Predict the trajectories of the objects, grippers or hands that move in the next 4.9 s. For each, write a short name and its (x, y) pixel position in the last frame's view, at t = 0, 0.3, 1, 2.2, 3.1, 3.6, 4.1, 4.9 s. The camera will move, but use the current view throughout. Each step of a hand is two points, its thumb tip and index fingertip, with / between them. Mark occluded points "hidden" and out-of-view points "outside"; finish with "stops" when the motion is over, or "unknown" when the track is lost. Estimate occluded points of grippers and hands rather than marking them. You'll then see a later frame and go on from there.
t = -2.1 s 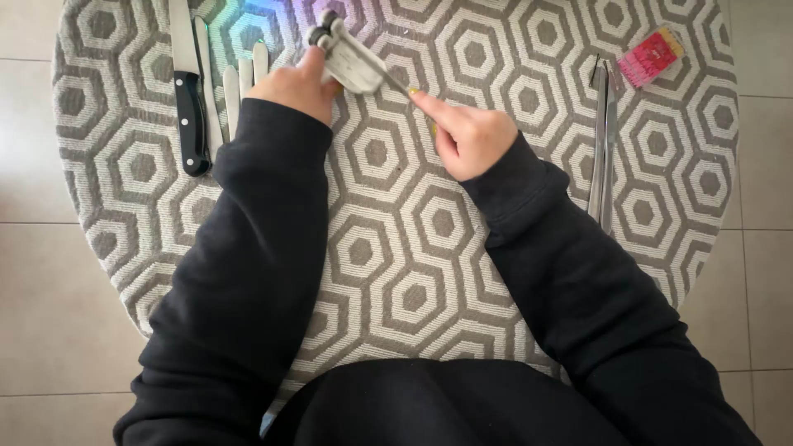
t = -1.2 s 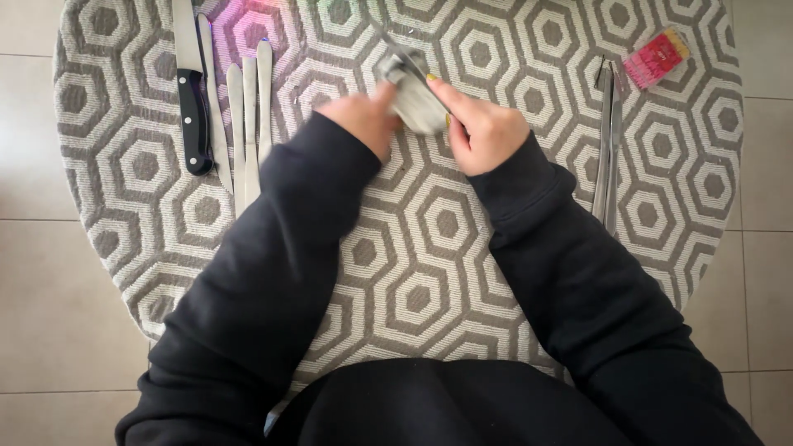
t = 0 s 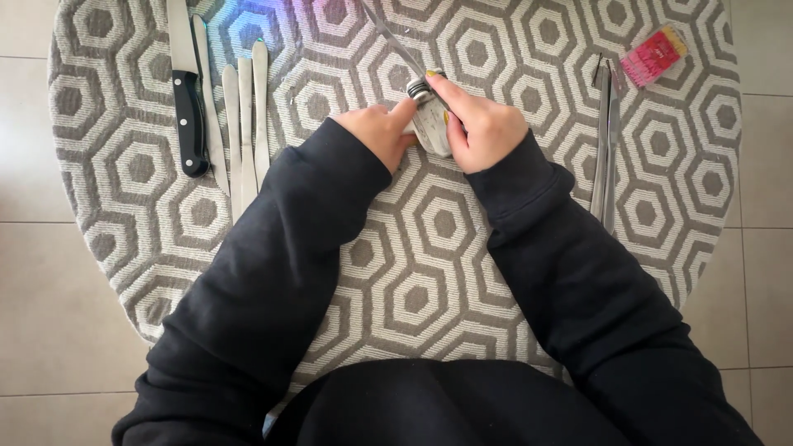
white knife sharpener with metal wheels: (430, 118) (430, 118) (430, 117) (429, 116) (379, 72) (427, 114) (420, 106) (372, 68)
silver table knife: (416, 66) (417, 66) (416, 66) (416, 65) (406, 73) (415, 69) (413, 68) (402, 79)
left hand: (415, 137)/(404, 111) (414, 137)/(404, 109) (412, 138)/(403, 108) (414, 136)/(404, 108) (361, 89)/(345, 64) (410, 133)/(399, 108) (402, 125)/(392, 98) (359, 93)/(343, 73)
right hand: (455, 108)/(433, 71) (455, 108)/(434, 71) (454, 108)/(434, 72) (454, 109)/(432, 71) (451, 114)/(424, 80) (455, 111)/(430, 73) (454, 111)/(429, 75) (444, 116)/(418, 86)

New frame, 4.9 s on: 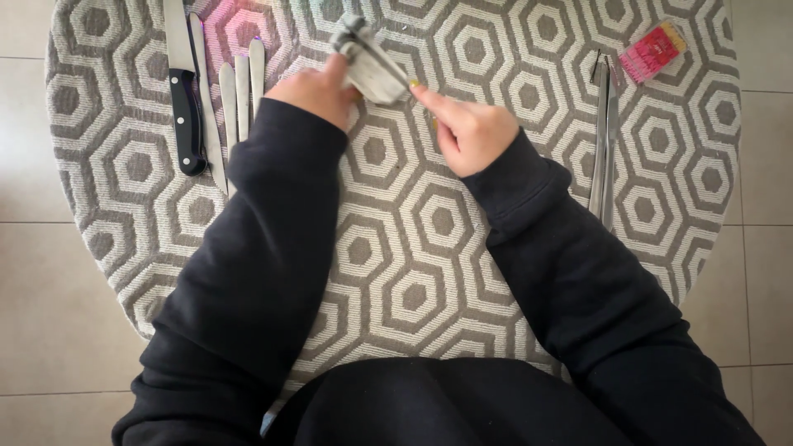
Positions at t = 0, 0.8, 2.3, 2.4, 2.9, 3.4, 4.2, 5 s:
white knife sharpener with metal wheels: (369, 66) (417, 105) (377, 73) (373, 67) (413, 98) (384, 75) (387, 78) (410, 97)
silver table knife: (399, 77) (410, 67) (401, 76) (401, 76) (412, 66) (404, 71) (404, 75) (408, 68)
left hand: (356, 91)/(340, 72) (403, 127)/(390, 105) (361, 91)/(343, 69) (359, 91)/(341, 70) (389, 117)/(381, 91) (370, 97)/(358, 63) (370, 99)/(355, 74) (394, 120)/(381, 97)
right hand: (441, 114)/(414, 84) (449, 111)/(425, 72) (445, 117)/(419, 83) (445, 116)/(417, 84) (450, 110)/(428, 70) (447, 111)/(419, 79) (446, 112)/(418, 80) (446, 110)/(420, 72)

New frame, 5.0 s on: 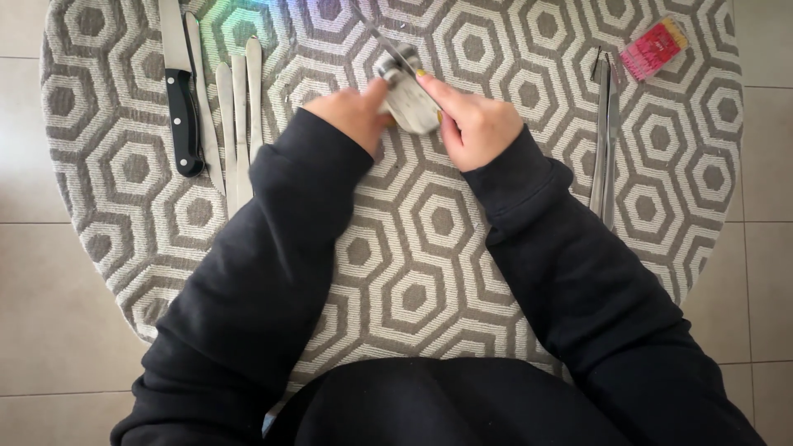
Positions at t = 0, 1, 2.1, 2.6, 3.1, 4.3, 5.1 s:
white knife sharpener with metal wheels: (409, 95) (415, 104) (414, 100) (353, 56) (416, 101) (411, 97) (424, 112)
silver table knife: (406, 66) (410, 66) (409, 63) (394, 82) (410, 62) stops
left hand: (393, 118)/(379, 96) (397, 125)/(383, 102) (394, 122)/(382, 101) (336, 78)/(317, 55) (390, 122)/(381, 96) (391, 119)/(380, 95) (406, 129)/(393, 106)
right hand: (445, 108)/(419, 70) (450, 108)/(424, 71) (451, 106)/(425, 65) (440, 117)/(409, 88) (450, 107)/(426, 65) stops

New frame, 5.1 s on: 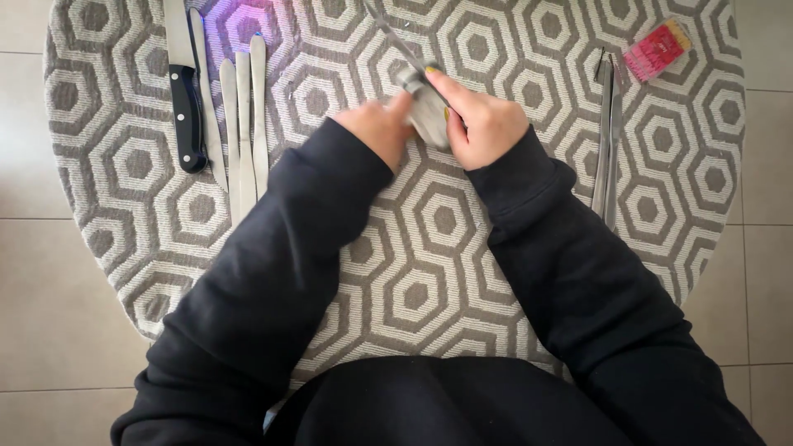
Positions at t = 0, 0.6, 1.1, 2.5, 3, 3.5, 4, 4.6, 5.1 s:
white knife sharpener with metal wheels: (428, 111) (397, 78) (368, 57) (374, 65) (372, 64) (368, 59) stops
silver table knife: (416, 63) (414, 63) (399, 76) stops
left hand: (410, 128)/(397, 105) (371, 102)/(362, 69) (351, 78)/(332, 55) (359, 86)/(339, 66) (356, 86)/(339, 62) stops
right hand: (455, 105)/(430, 65) (453, 107)/(430, 66) (446, 113)/(418, 83) stops

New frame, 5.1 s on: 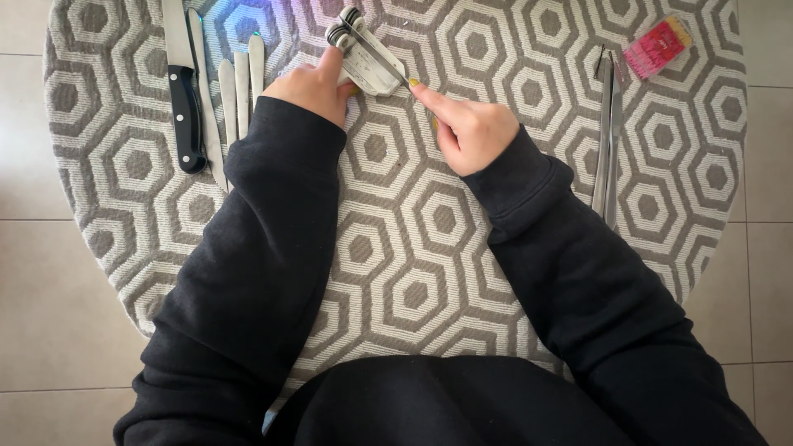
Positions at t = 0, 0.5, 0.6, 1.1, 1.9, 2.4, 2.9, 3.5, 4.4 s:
white knife sharpener with metal wheels: (367, 58) (365, 58) (353, 51) (425, 111) (431, 128) (386, 78) (360, 60) (406, 101) (374, 70)
left hand: (353, 82)/(333, 58) (353, 80)/(331, 58) (345, 75)/(323, 50) (414, 132)/(399, 114) (411, 141)/(400, 122) (362, 99)/(350, 78) (343, 82)/(322, 62) (381, 123)/(374, 93) (361, 94)/(344, 69)

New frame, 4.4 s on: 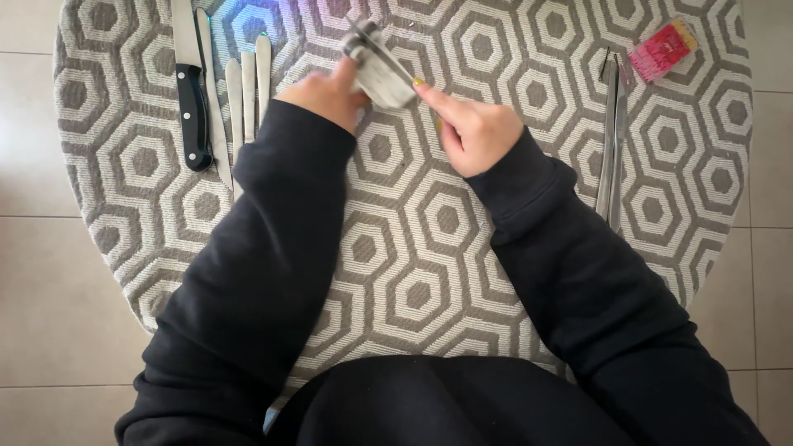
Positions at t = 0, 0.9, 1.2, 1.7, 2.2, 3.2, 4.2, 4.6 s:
white knife sharpener with metal wheels: (379, 71) (361, 59) (417, 101) (364, 60) (394, 78) (397, 57) (425, 128) (364, 85)
silver table knife: (403, 73) (398, 83) (414, 68) (403, 77) (406, 73) (424, 76) (433, 96) (416, 116)
left hand: (367, 94)/(350, 69) (349, 80)/(328, 62) (397, 121)/(386, 99) (351, 81)/(327, 67) (373, 96)/(356, 79) (380, 81)/(365, 53) (402, 142)/(394, 118) (353, 113)/(335, 86)
right hand: (445, 113)/(419, 81) (443, 118)/(414, 90) (453, 109)/(428, 70) (449, 115)/(421, 82) (447, 113)/(420, 80) (459, 122)/(435, 85) (469, 143)/(450, 106) (463, 157)/(434, 126)

